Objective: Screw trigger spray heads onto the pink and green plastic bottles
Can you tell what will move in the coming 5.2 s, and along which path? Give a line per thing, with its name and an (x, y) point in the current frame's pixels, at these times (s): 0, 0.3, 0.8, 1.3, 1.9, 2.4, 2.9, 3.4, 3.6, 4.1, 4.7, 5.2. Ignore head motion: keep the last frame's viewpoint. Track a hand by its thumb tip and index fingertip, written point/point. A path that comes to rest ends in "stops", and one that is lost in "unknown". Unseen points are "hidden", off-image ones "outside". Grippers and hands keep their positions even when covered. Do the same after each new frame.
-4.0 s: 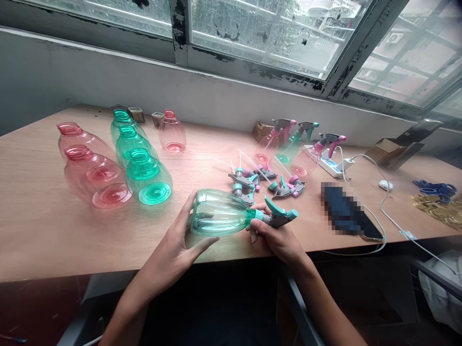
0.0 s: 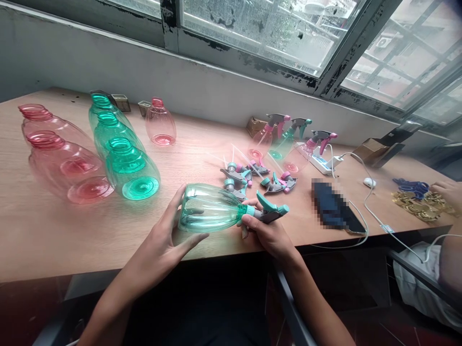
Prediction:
green spray bottle with teal and grey trigger head: (217, 209) (217, 209) (217, 209) (217, 210) (217, 212) (219, 212) (217, 216) stops
left hand: (206, 228)/(187, 185) (207, 229)/(188, 185) (207, 230)/(188, 185) (205, 228)/(189, 186) (208, 237)/(184, 185) (206, 235)/(183, 185) (211, 246)/(183, 189) stops
right hand: (242, 215)/(240, 209) (242, 216)/(240, 209) (242, 216)/(240, 210) (243, 217)/(240, 208) (243, 217)/(241, 212) (243, 215)/(243, 209) (241, 221)/(241, 215) (242, 220)/(242, 224) (242, 222)/(240, 227) (242, 221)/(241, 221) (242, 221)/(241, 224) (243, 220)/(243, 220)

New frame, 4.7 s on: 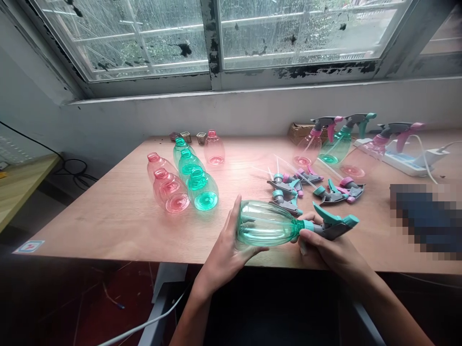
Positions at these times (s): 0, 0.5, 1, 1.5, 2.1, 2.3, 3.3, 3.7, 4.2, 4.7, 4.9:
right hand: (299, 228)/(298, 232) (300, 227)/(300, 228) (298, 228)/(297, 222) (300, 227)/(298, 226) (299, 227)/(297, 224) (299, 227)/(296, 225) (298, 226)/(297, 221) (299, 227)/(296, 224) (298, 226)/(296, 224) (298, 227)/(297, 221) (298, 227)/(296, 220)

